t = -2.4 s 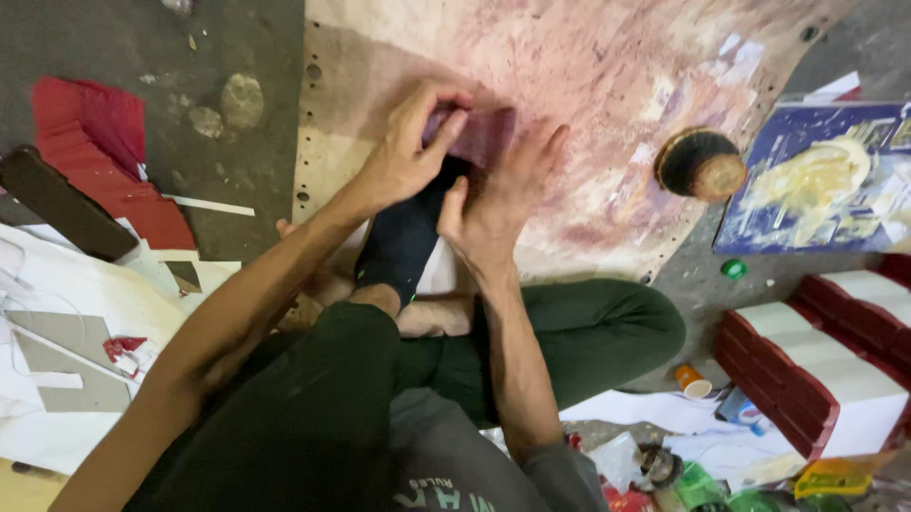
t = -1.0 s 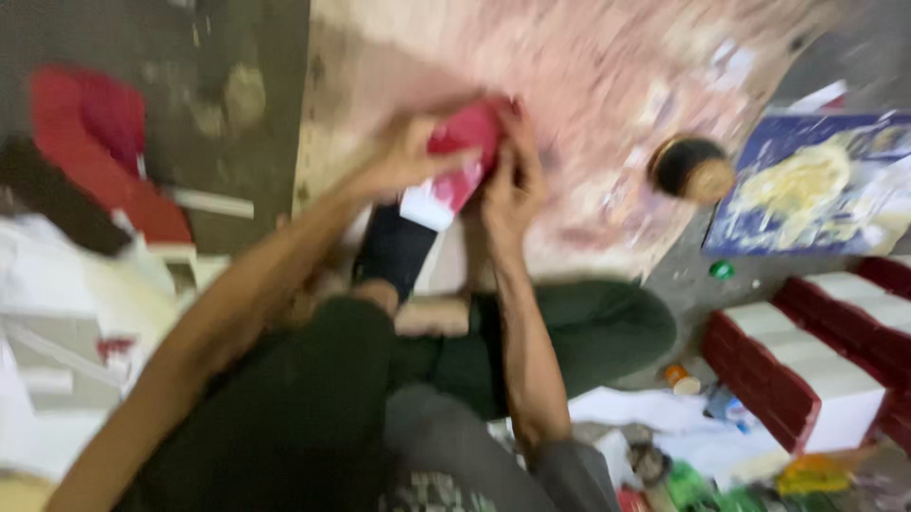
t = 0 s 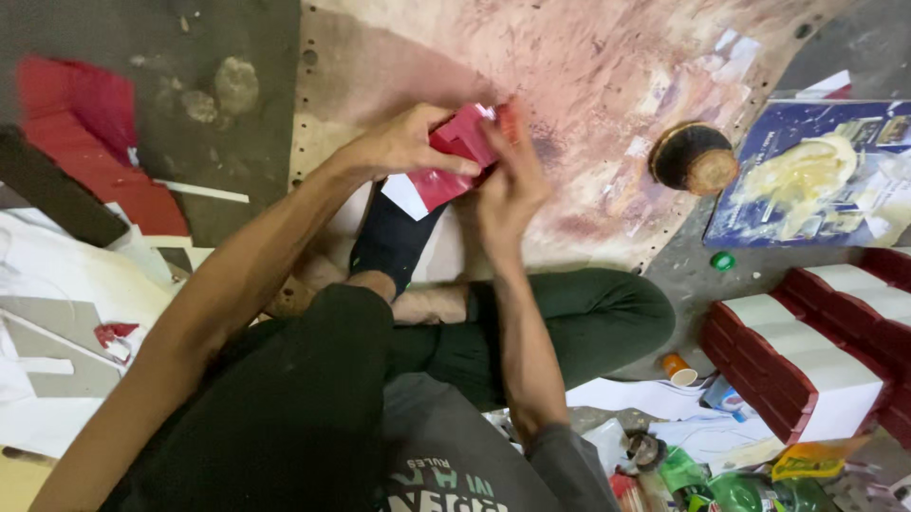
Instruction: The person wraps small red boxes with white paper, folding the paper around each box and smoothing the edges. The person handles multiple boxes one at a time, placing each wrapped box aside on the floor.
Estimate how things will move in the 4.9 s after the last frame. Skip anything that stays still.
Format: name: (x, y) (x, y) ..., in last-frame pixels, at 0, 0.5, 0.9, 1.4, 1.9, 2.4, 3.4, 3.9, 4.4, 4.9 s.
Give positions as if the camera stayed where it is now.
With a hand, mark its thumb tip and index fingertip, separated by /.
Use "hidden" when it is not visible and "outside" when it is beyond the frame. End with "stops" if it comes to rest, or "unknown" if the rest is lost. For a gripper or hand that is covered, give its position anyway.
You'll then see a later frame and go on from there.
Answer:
stack of red paper wrappers with gold print and white flaps: (448, 159) (493, 120) (466, 120) (467, 119) (464, 115) (468, 113) (469, 101) stops
left hand: (473, 175)/(483, 145) (468, 149)/(503, 102) (459, 160)/(484, 80) (471, 137)/(462, 86) (453, 78)/(455, 79) (471, 94)/(468, 73) (466, 91)/(485, 57) (460, 98)/(508, 42) (461, 92)/(500, 58) (471, 86)/(498, 30)
right hand: (520, 134)/(520, 104) (593, 191)/(660, 150) (474, 151)/(510, 88) (469, 168)/(533, 101) (473, 147)/(490, 104) (475, 142)/(489, 98) (609, 112)/(699, 107) (620, 104)/(659, 105) (726, 191)/(779, 188) (715, 198)/(749, 175)

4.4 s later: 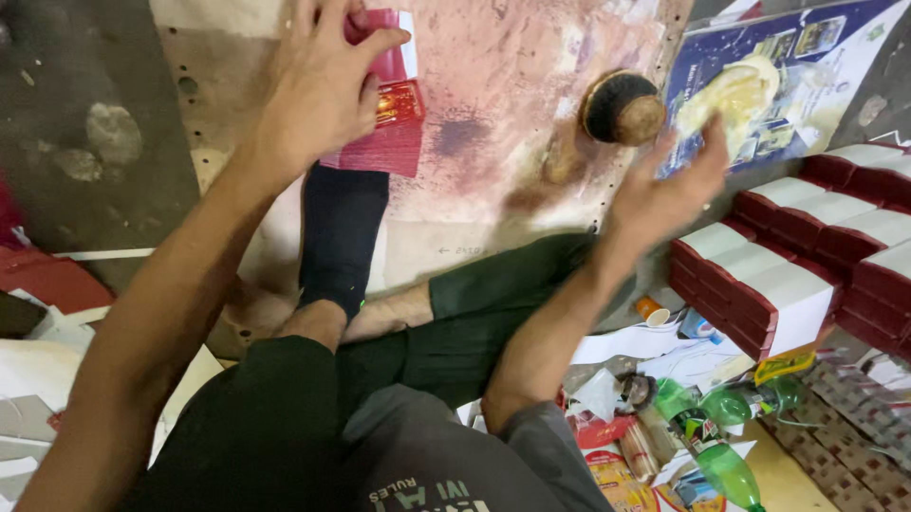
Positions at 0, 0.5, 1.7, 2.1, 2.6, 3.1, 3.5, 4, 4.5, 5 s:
stack of red paper wrappers with gold print and white flaps: (387, 97) (382, 96) (384, 99) (378, 100) (369, 95) (376, 103) (380, 118) (432, 154) (388, 91) (351, 120)
left hand: (364, 84)/(396, 40) (374, 75)/(385, 9) (377, 74)/(380, 12) (386, 37)/(386, 13) (364, 56)/outside (366, 101)/(356, 57) (361, 105)/(362, 83) (415, 162)/(404, 137) (360, 103)/(361, 73) (356, 148)/(336, 81)
right hand: (656, 131)/(704, 118) (646, 140)/(673, 111) (440, 90)/(424, 38) (432, 98)/(411, 52) (406, 174)/(408, 102) (383, 148)/(466, 66) (394, 159)/(387, 95) (474, 126)/(455, 114) (415, 206)/(396, 107) (405, 176)/(447, 76)

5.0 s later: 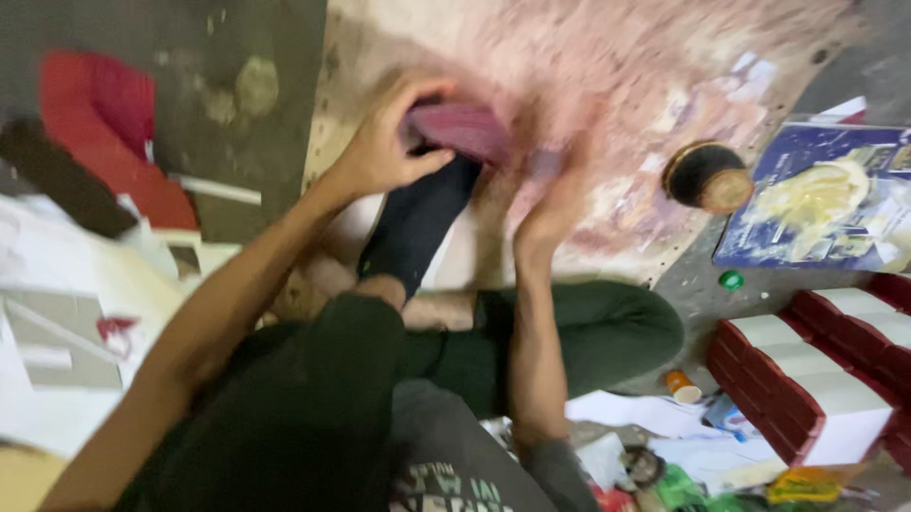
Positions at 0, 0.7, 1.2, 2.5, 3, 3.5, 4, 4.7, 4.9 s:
stack of red paper wrappers with gold print and white flaps: (461, 131) (482, 135) (482, 126) (485, 134) (483, 115) stops
left hand: (456, 156)/(461, 94) (475, 120)/(474, 99) (483, 110)/(474, 92) (485, 105)/(475, 95) (476, 114)/(489, 77) (477, 119)/(491, 84) (475, 129)/(506, 86) (485, 117)/(525, 81) (484, 125)/(514, 95)
right hand: (504, 189)/(568, 111) (479, 174)/(504, 132) (488, 160)/(503, 131) (476, 172)/(552, 120) (633, 120)/(699, 118) (515, 93)/(555, 55) (602, 149)/(630, 124) (704, 209)/(752, 197) (556, 162)/(553, 120)

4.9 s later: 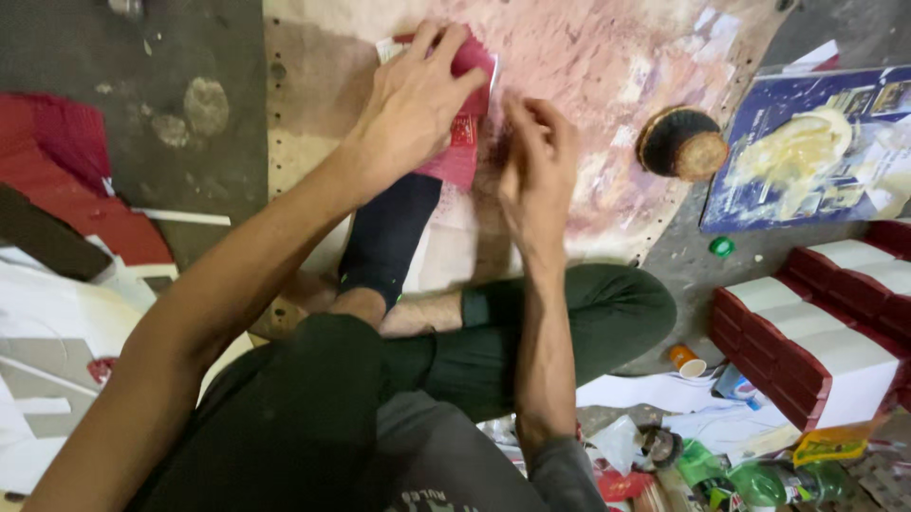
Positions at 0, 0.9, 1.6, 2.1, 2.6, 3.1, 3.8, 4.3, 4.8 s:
left hand: (447, 116)/(473, 83) (452, 119)/(480, 78) (487, 92)/(483, 70) (449, 96)/(438, 32) (437, 114)/(436, 77) (433, 113)/(438, 88) (453, 107)/(439, 87) (453, 91)/(441, 72) (448, 106)/(456, 59)
right hand: (524, 147)/(515, 104) (503, 152)/(503, 111) (516, 128)/(539, 84) (462, 196)/(489, 131) (429, 180)/(528, 97) (448, 167)/(505, 100) (465, 149)/(472, 115) (444, 170)/(501, 105) (709, 208)/(742, 206)

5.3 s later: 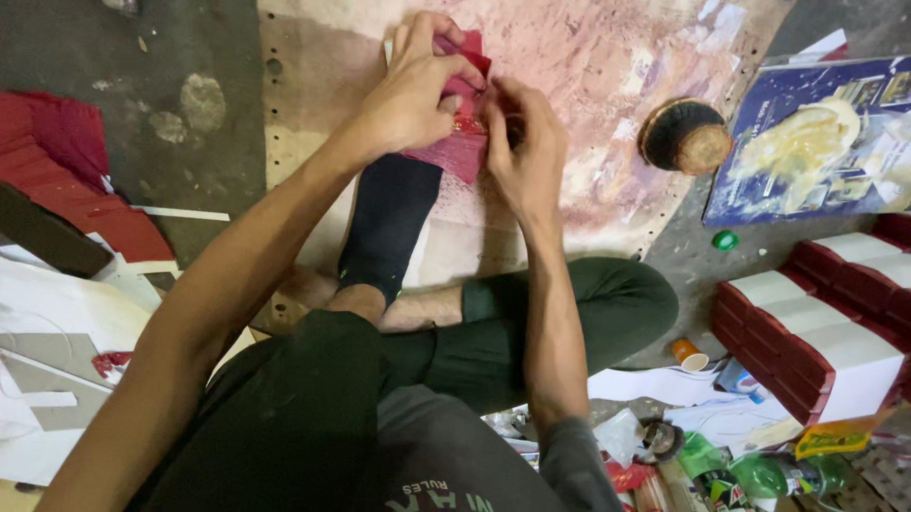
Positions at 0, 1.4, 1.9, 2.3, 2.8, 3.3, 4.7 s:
left hand: (450, 107)/(474, 85) (467, 105)/(496, 69) (470, 106)/(498, 72) (465, 101)/(495, 60) (499, 91)/(503, 55) (443, 96)/(437, 26) (439, 105)/(436, 85)
right hand: (493, 112)/(509, 82) (517, 99)/(527, 59) (503, 134)/(523, 104) (508, 117)/(546, 68) (507, 145)/(538, 96) (454, 176)/(444, 124) (463, 160)/(479, 118)

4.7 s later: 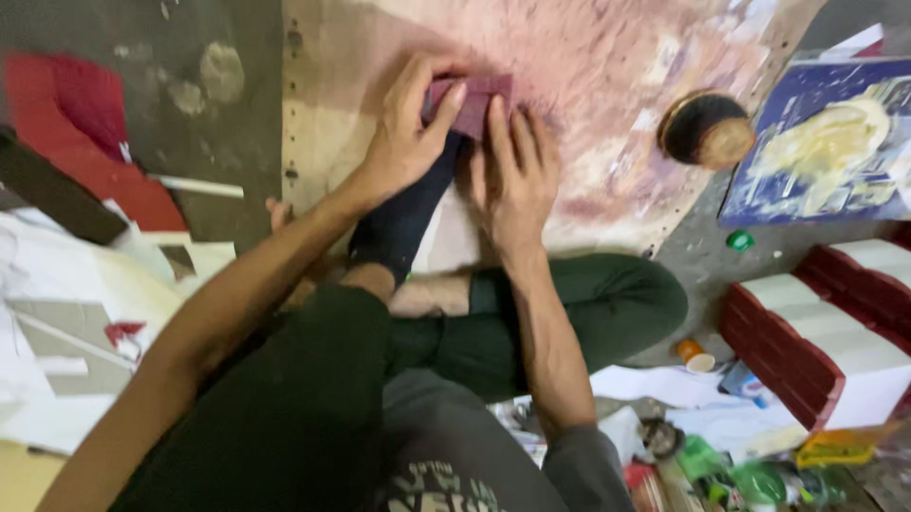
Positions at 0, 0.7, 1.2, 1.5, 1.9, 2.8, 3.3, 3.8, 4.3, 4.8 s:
stack of red paper wrappers with gold print and white flaps: (470, 105) (473, 104) (473, 76) (469, 83) (473, 78) (476, 75) (472, 82) (478, 86) stops
left hand: (460, 87)/(458, 66) (476, 75)/(458, 70) (472, 65)/(454, 17) (469, 103)/(476, 48) (480, 83)/(494, 6) (489, 68)/(518, 24) (504, 96)/(547, 59) (510, 92)/(546, 60) (534, 63)/(544, 43) (530, 48)/(542, 23)
right hand: (480, 145)/(499, 102) (476, 145)/(507, 105) (531, 160)/(576, 118) (750, 192)/(805, 204) (699, 149)/(740, 140) (526, 62)/(584, 14) (560, 91)/(568, 49) (546, 141)/(556, 100) (547, 106)/(610, 63) (538, 134)/(560, 98)

